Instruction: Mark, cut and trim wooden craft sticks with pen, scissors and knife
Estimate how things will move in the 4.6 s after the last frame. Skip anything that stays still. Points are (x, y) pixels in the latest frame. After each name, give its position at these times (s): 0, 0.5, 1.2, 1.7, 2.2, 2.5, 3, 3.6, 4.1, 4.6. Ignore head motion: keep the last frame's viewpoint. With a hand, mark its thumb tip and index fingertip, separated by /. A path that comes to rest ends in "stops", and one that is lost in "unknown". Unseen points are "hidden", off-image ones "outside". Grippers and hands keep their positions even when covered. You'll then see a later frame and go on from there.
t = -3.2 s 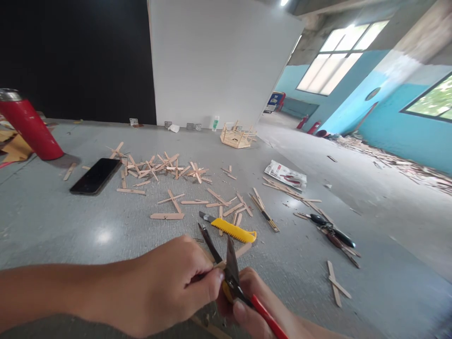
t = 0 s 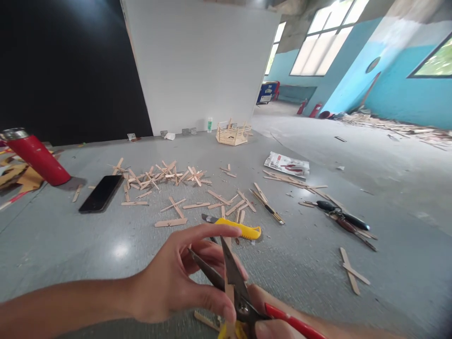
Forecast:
scissors with red and yellow handles: hidden hidden (240, 298) (236, 293) (240, 288) (231, 292) (242, 269) (226, 274) (210, 296) (210, 296)
marked wooden craft stick: (230, 282) (226, 278) (224, 273) (221, 271) (223, 271) (203, 267) (194, 229) (200, 206) (237, 287) (235, 287)
left hand: outside/(236, 236) (242, 326)/(217, 245) (240, 308)/(216, 241) (216, 238)/(219, 237) (210, 232)/(214, 237) (199, 214)/(206, 216) (183, 192)/(183, 199) (182, 193)/(180, 206) (226, 248)/(229, 268) (235, 279)/(227, 276)

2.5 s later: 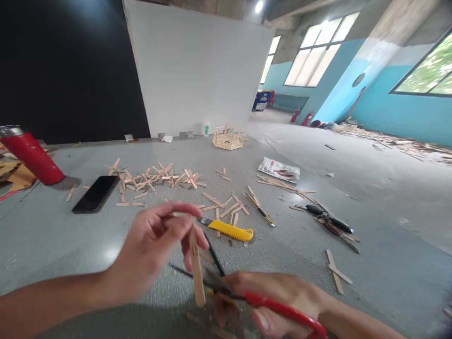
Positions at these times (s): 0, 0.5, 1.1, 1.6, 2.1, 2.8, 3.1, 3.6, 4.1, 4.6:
scissors with red and yellow handles: (222, 287) (235, 267) (221, 274) (198, 298) stops
marked wooden craft stick: (196, 264) (189, 228) (195, 206) (229, 284) (227, 284) (227, 283) (218, 269) (218, 267) (219, 267) (219, 261)
left hand: (194, 213)/(200, 216) (180, 193)/(179, 200) (179, 193)/(177, 206) (219, 247)/(221, 266) (227, 277)/(219, 274) (222, 271)/(217, 277) (216, 268)/(219, 277) (219, 267)/(218, 287) (223, 271)/(222, 288) (223, 261)/(223, 276)
right hand: (258, 322)/(232, 331) (244, 302)/(252, 289) (235, 285)/(238, 280) (227, 268)/(223, 283) (225, 275)/(224, 288) (223, 272)/(225, 288) (222, 268)/(220, 275) (226, 264)/(220, 272) (231, 263)/(222, 276) (226, 260)/(223, 261)

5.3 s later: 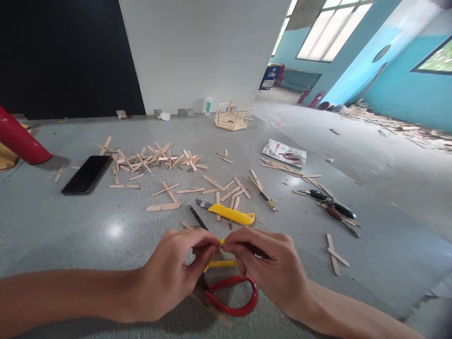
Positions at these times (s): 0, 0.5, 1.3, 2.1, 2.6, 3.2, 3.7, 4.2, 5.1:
yellow utility knife: (227, 213) (227, 213) (227, 213) (222, 200) (242, 199) (259, 188) (264, 208) (245, 246) (240, 259)
marked wooden craft stick: (220, 246) (218, 239) (200, 241) (183, 247) (189, 246) (195, 245) (197, 246) (194, 239) (196, 240)
left hand: (217, 247)/(223, 254) (209, 240)/(212, 249) (196, 243)/(202, 252) (172, 244)/(167, 253) (185, 245)/(186, 248) (196, 246)/(195, 245) (190, 241)/(196, 243) (192, 238)/(193, 247) (190, 247)/(191, 251)
right hand: (227, 239)/(224, 255) (221, 230)/(224, 234) (204, 241)/(199, 243) (230, 203)/(221, 201) (247, 192)/(248, 197) (257, 188)/(266, 175) (229, 208)/(232, 213) (200, 237)/(205, 247) (196, 239)/(205, 251)

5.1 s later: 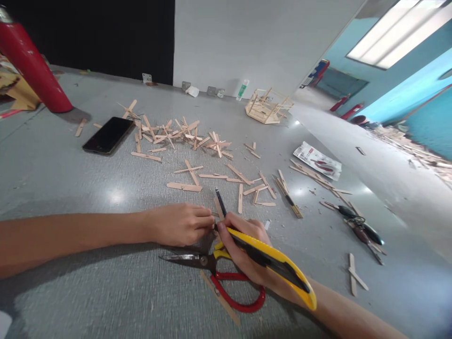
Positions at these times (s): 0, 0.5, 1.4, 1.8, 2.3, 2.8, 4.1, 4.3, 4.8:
yellow utility knife: (268, 258) (268, 257) (270, 253) (267, 242) (267, 240) (268, 252) (287, 242) (295, 254) (286, 253)
left hand: (209, 232)/(207, 236) (211, 231)/(204, 233) (203, 228)/(214, 235) (199, 222)/(213, 234) (195, 222)/(213, 234) (210, 229)/(211, 234) (206, 225)/(215, 232) (210, 236)/(216, 237) (215, 238)/(216, 225)
right hand: (218, 226)/(227, 240) (219, 226)/(233, 241) (219, 222)/(229, 240) (216, 222)/(223, 235) (217, 219)/(223, 232) (217, 222)/(229, 239) (232, 223)/(227, 230) (230, 226)/(235, 236) (228, 222)/(232, 233)

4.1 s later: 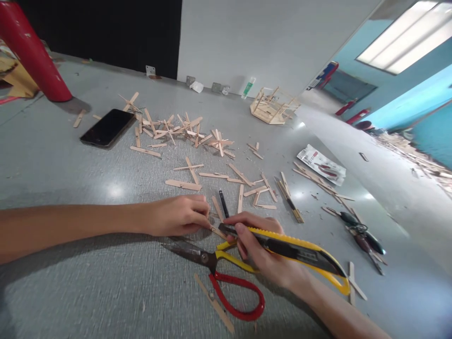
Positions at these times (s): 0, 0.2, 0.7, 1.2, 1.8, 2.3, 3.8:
yellow utility knife: (288, 249) (296, 261) (286, 259) (275, 246) (273, 248) (272, 247) (274, 226)
marked wooden craft stick: (215, 230) (216, 224) (209, 222) (214, 222) (214, 221) stops
left hand: (204, 225)/(212, 233) (208, 236)/(214, 238) (212, 239)/(214, 225) (212, 226)/(213, 231) (206, 226)/(214, 232) (205, 229)/(214, 233) (203, 227)/(203, 231)
right hand: (231, 225)/(225, 232) (229, 227)/(233, 238) (226, 224)/(231, 235) (220, 221)/(228, 235) (220, 221)/(227, 236) (220, 220)/(228, 235) (223, 212)/(235, 231)

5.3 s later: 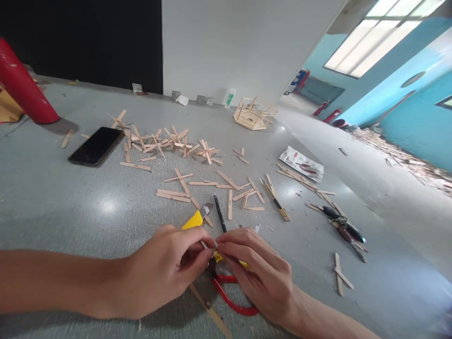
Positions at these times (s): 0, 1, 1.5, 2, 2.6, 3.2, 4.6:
left hand: (211, 251)/(213, 261) (218, 251)/(215, 262) (220, 253)/(217, 262) (214, 256)/(213, 267) (211, 259)/(209, 279) (225, 266)/(222, 274) (223, 274)/(209, 279)
right hand: (230, 252)/(216, 255) (230, 252)/(215, 250) (234, 258)/(222, 254) (229, 255)/(217, 257) (224, 249)/(219, 261) (226, 248)/(222, 261) (233, 249)/(229, 259)

